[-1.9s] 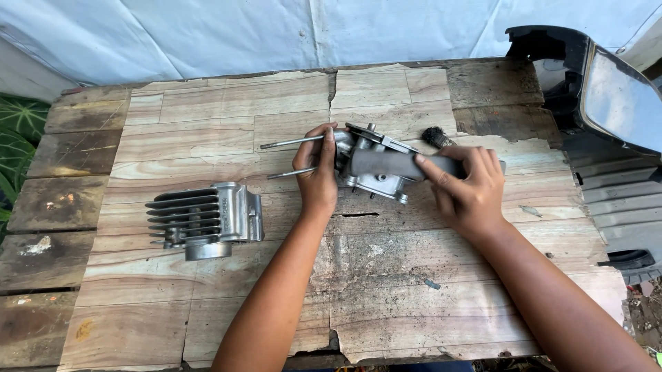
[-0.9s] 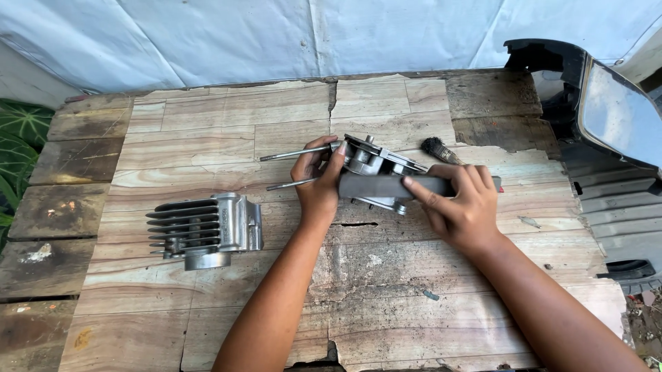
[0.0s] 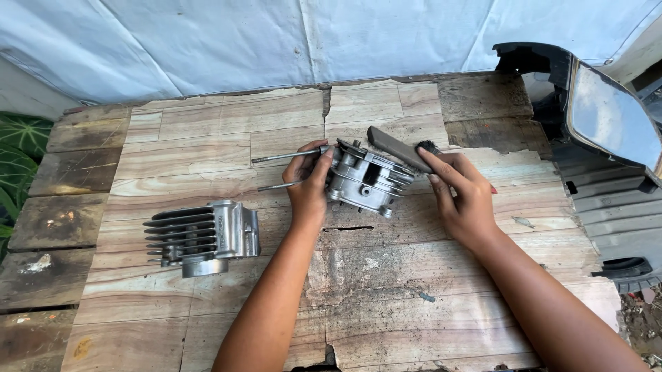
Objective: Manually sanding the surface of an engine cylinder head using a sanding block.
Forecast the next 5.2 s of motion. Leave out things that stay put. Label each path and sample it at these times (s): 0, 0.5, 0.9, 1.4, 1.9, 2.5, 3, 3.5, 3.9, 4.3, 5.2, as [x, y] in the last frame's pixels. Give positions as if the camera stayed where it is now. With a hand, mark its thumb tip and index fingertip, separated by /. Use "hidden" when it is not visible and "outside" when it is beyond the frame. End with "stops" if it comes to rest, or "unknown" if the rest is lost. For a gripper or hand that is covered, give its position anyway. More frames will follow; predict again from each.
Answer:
long gray sanding block: [419, 162] [417, 167] [423, 175] [422, 174] [422, 173] stops

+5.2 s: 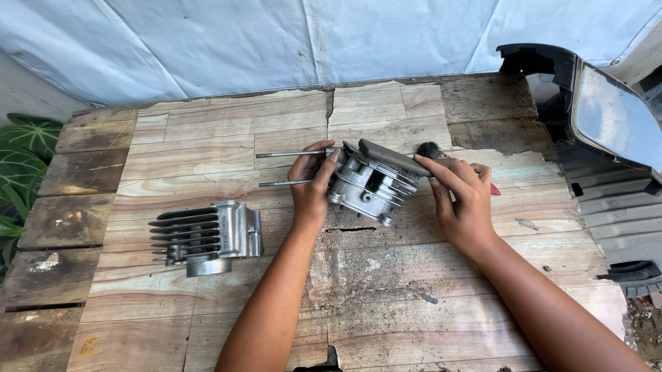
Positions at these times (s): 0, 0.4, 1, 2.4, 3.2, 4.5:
long gray sanding block: [422, 168] [420, 169] [418, 170] [419, 173] [422, 175] [420, 188]
right hand: [433, 174]/[418, 157] [432, 176]/[417, 159] [433, 176]/[418, 160] [431, 177]/[417, 160] [432, 177]/[416, 160] [417, 193]/[409, 180]

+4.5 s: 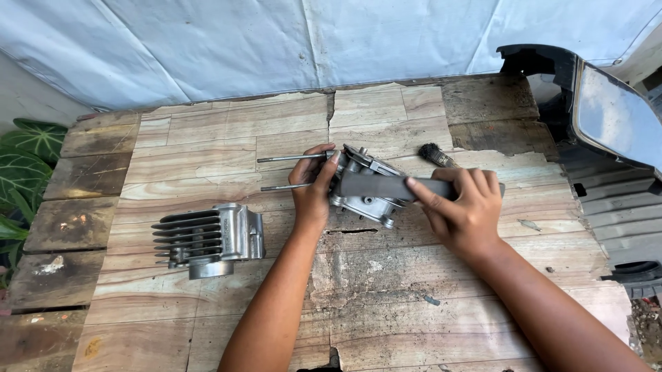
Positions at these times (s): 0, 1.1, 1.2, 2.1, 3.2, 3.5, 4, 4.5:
right hand: [419, 194]/[411, 181] [418, 200]/[407, 186] [420, 194]/[411, 181] [417, 198]/[406, 187] [415, 205]/[409, 195] [411, 207]/[400, 201] [419, 195]/[409, 185] [414, 205]/[397, 196]

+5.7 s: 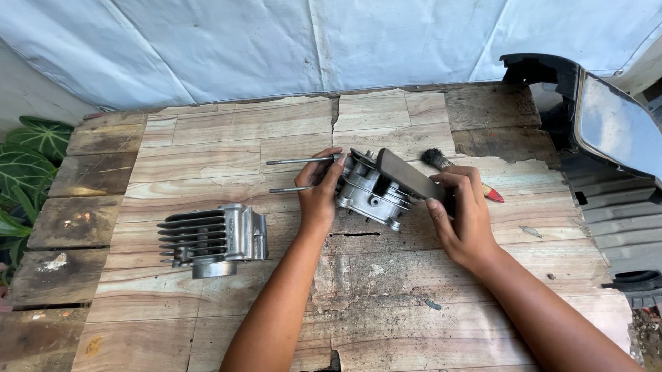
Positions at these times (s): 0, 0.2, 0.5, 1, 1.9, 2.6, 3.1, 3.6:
long gray sanding block: [428, 188] [428, 192] [416, 195] [411, 201] [406, 204] [417, 186] [410, 199] [404, 204]
right hand: [430, 198]/[433, 174] [419, 203]/[421, 172] [426, 203]/[418, 176] [415, 206]/[416, 189] [415, 212]/[409, 196] [425, 196]/[425, 178] [420, 205]/[418, 189] [409, 215]/[411, 197]

